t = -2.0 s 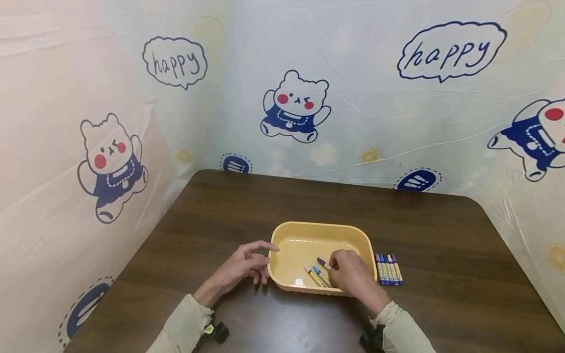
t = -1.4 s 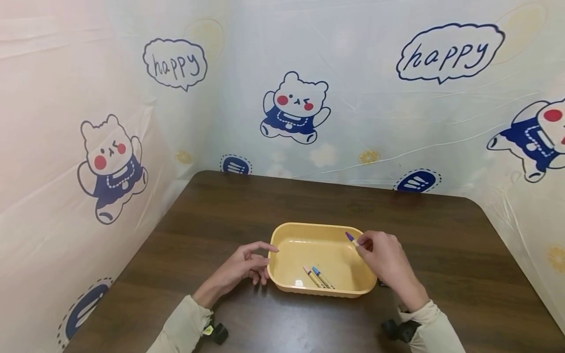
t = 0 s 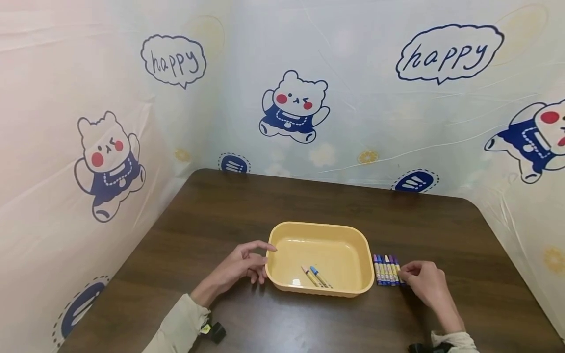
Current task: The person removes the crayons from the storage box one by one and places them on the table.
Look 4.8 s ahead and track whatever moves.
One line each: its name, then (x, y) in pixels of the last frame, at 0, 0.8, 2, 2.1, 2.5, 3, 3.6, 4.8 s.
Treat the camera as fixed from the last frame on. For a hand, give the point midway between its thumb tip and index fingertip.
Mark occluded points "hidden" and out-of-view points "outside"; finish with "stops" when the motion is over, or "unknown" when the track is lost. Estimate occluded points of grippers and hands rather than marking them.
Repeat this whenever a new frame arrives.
right hand: (393, 274) (393, 273) (393, 275) (393, 276) (393, 267) (359, 248) (316, 271) (315, 279)

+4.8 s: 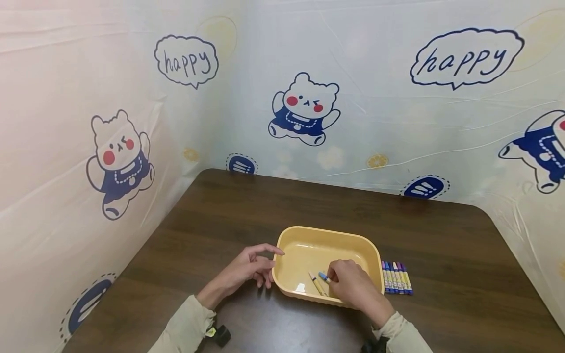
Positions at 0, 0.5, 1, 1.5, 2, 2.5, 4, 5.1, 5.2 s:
light blue crayon: (328, 280) (332, 273) (338, 268) (359, 262) (392, 277) (397, 306) (420, 265) (412, 279) (412, 278)
right hand: (322, 284) (326, 278) (332, 273) (351, 267) (389, 263) (385, 289) (415, 269) (407, 280) (407, 281)

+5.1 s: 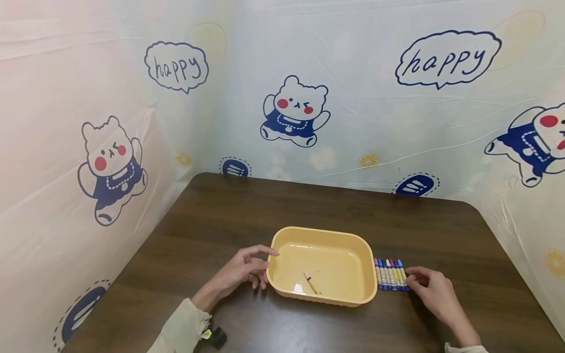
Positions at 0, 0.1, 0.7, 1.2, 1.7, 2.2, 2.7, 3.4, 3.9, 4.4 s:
pale pink crayon: (312, 283) (312, 283) (312, 283) (312, 283) (312, 283) (311, 282) (312, 282) (319, 271) (322, 265) (344, 255)
right hand: (399, 277) (399, 277) (401, 273) (378, 265) (329, 263) (306, 291) (310, 287) (314, 275) (319, 269) (341, 261)

